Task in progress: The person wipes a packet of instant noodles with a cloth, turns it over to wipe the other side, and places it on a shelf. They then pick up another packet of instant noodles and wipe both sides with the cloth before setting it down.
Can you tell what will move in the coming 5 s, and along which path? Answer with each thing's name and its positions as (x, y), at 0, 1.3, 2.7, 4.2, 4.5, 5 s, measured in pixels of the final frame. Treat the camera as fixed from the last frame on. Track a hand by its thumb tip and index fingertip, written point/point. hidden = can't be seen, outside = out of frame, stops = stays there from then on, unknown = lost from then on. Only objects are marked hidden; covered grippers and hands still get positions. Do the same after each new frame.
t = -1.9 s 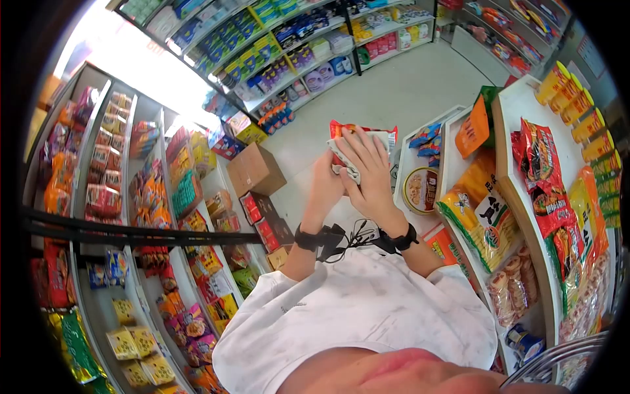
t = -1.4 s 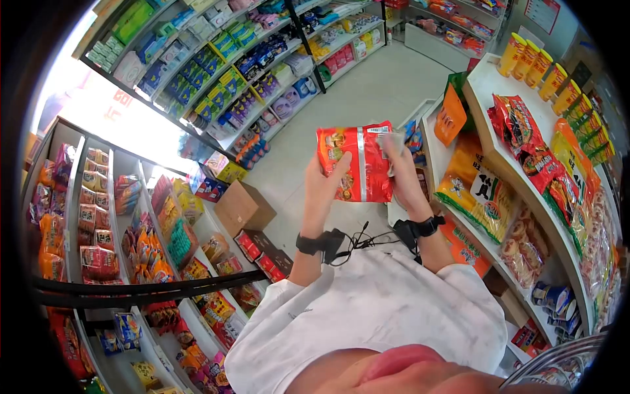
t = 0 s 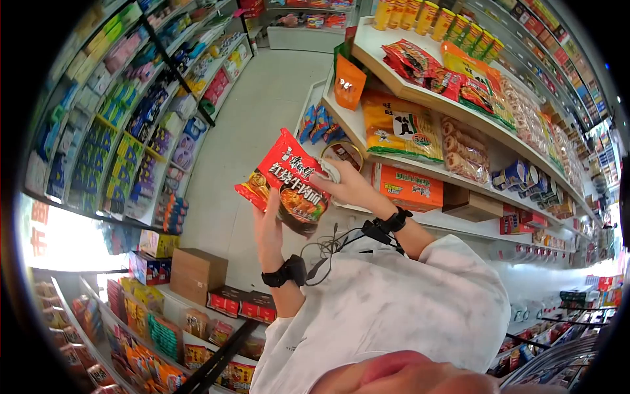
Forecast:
red instant noodle packet: (287, 183) (433, 81) (460, 73) hidden hidden hidden
grey cloth: (330, 171) (462, 109) (458, 82) (282, 373) (264, 393) (213, 393)
left hand: (269, 190)/(268, 178) (435, 87)/(420, 73) (458, 100)/(458, 83) (285, 388)/(274, 386) outside outside
right hand: (311, 183)/(310, 170) (458, 101)/(450, 103) (458, 92)/(462, 73) (260, 370)/(266, 373) outside/(259, 392) outside

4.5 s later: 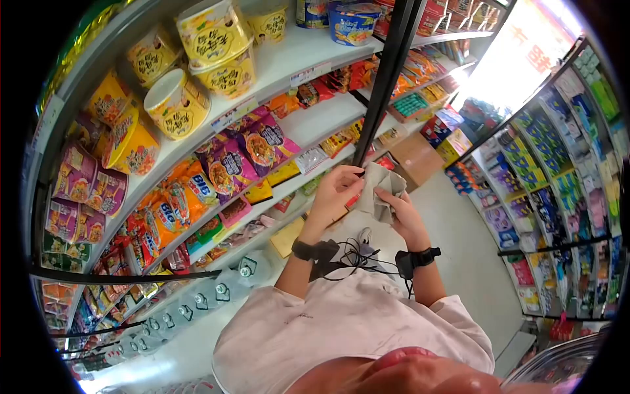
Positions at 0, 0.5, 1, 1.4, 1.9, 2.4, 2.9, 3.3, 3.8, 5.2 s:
red instant noodle packet: hidden (340, 78) (328, 85) (331, 81) (354, 77) (359, 97) (353, 143) (378, 152) (448, 165) (448, 165)
grey cloth: (380, 191) (383, 124) (378, 117) (370, 113) (367, 99) (390, 110) (398, 141) (428, 150) (485, 170) (474, 159)
left hand: (363, 183)/(363, 172) (347, 82)/(347, 85) (333, 72)/(330, 74) (340, 74)/(337, 77) (349, 96)/(344, 98) (317, 121)/(317, 120) (337, 134)/(340, 135) (362, 137)/(364, 139) (437, 151)/(433, 149) (429, 142)/(440, 145)
right hand: (380, 189)/(377, 182) (385, 119)/(378, 117) (381, 112)/(375, 113) (375, 109)/(368, 107) (373, 82)/(360, 86) (380, 100)/(374, 95) (383, 138)/(383, 136) (432, 143)/(429, 140) (475, 163)/(472, 160) (476, 157)/(466, 147)

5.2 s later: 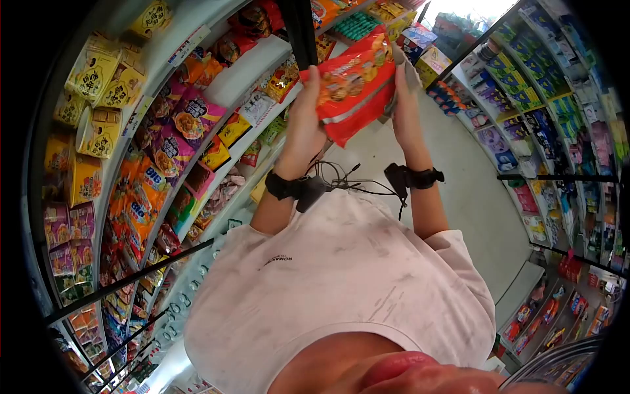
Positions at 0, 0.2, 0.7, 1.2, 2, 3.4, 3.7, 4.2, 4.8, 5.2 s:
red instant noodle packet: (354, 87) (324, 91) (309, 103) (360, 128) (454, 225) (407, 201) (414, 221) (452, 270) (446, 354) (441, 374)
grey cloth: (404, 71) (391, 94) (397, 121) (440, 178) (484, 241) (453, 235) (456, 262) (442, 285) (431, 367) (421, 386)
left hand: (307, 67)/(338, 65) (268, 67)/(301, 62) (276, 90)/(290, 84) (326, 109)/(341, 98) (455, 218)/(455, 200) (407, 186)/(415, 177) (407, 201)/(417, 195) (448, 245)/(456, 256) (455, 341)/(457, 340) (443, 365)/(442, 354)
right hand: (401, 68)/(392, 58) (375, 78)/(372, 72) (414, 117)/(408, 108) (422, 177)/(429, 167) (487, 234)/(486, 223) (459, 226)/(451, 212) (452, 259)/(458, 249) (425, 285)/(449, 280) (441, 372)/(448, 359) (430, 378)/(438, 383)

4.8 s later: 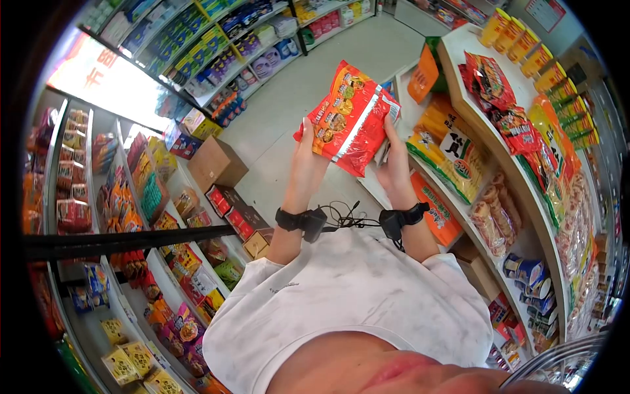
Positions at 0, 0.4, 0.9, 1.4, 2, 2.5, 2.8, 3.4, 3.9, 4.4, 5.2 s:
red instant noodle packet: (350, 118) (400, 115) (367, 127) (348, 142) (328, 154) (350, 126) (416, 115) (508, 94) (496, 72) (489, 80) (489, 80)
grey cloth: (386, 133) (433, 141) (405, 137) (404, 168) (387, 169) (418, 154) (471, 129) (545, 126) (505, 79) (511, 62) (322, 71)
left hand: (304, 119)/(326, 110) (357, 121)/(368, 120) (347, 111)/(370, 111) (328, 143)/(339, 131) (279, 153)/(296, 147) (331, 126)/(338, 116) (413, 112)/(413, 105) (505, 100)/(498, 87) (488, 79)/(481, 66) (435, 75)/(431, 64) (170, 223)/(174, 216)
right hand: (391, 117)/(376, 110) (414, 130)/(426, 115) (391, 145)/(412, 119) (376, 157)/(384, 151) (366, 155)/(372, 152) (397, 139)/(399, 142) (472, 129)/(470, 121) (537, 120)/(538, 117) (499, 89)/(510, 72) (504, 66)/(517, 55) (322, 56)/(327, 55)

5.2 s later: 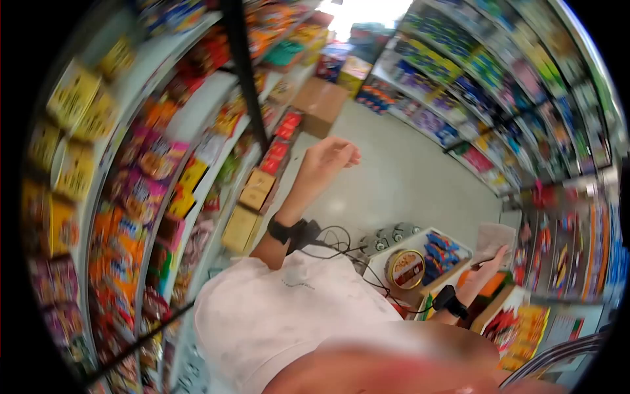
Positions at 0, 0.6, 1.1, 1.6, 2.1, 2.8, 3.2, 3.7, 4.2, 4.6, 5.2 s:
red instant noodle packet: hidden hidden hidden hidden (203, 64) (203, 60) (196, 75) (178, 105) (189, 98) (285, 96) (346, 69)
grey cloth: (492, 243) (385, 105) (306, 88) (230, 92) (217, 75) (219, 73) (223, 75) (189, 91) (192, 96) (293, 47) (385, 60)
left hand: (351, 150)/(354, 149) (231, 121)/(240, 120) (223, 100)/(230, 101) (191, 92)/(198, 88) (194, 67)/(195, 67) (203, 69)/(201, 72) (195, 88)/(169, 95) (164, 110)/(167, 105) (176, 109)/(191, 99) (278, 81)/(283, 77) (330, 56)/(330, 58)
right hand: (507, 246)/(502, 240) (400, 96)/(390, 95) (312, 73)/(303, 79) (233, 77)/(224, 87) (218, 59)/(210, 68) (208, 68)/(208, 57) (222, 84)/(205, 66) (191, 109)/(186, 94) (198, 109)/(179, 85) (290, 55)/(282, 45) (378, 56)/(374, 51)

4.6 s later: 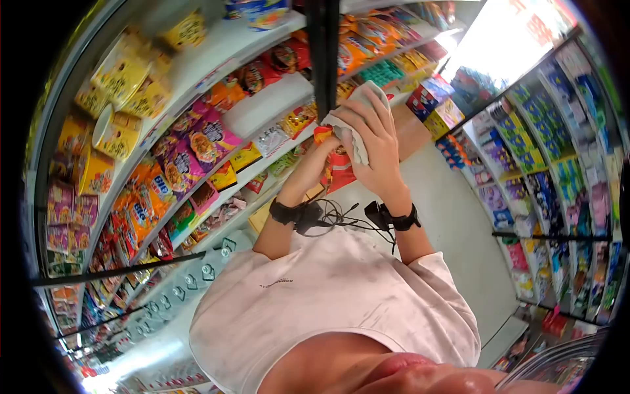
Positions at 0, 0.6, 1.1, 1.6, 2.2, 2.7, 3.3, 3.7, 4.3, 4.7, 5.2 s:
red instant noodle packet: (338, 158) (415, 158) (348, 126) (329, 132) (398, 217) (438, 326) (439, 364) (449, 344) (376, 384) outside outside
grey cloth: (358, 116) (465, 162) (428, 147) (382, 170) (450, 264) (455, 351) (428, 392) (424, 352) outside outside outside
left hand: (336, 139)/(346, 132) (402, 136)/(404, 134) (317, 103)/(332, 101) (312, 112)/(325, 113) (389, 204)/(404, 188) (447, 322)/(455, 312) (452, 364)/(461, 354) (453, 347)/(469, 334) outside/(390, 390) outside outside
right hand: (351, 126)/(345, 108) (459, 156)/(460, 143) (446, 141)/(441, 129) (369, 165)/(377, 153) (448, 264)/(452, 254) (447, 346)/(455, 341) (434, 382)/(440, 374) (408, 352)/(439, 351) outside outside outside

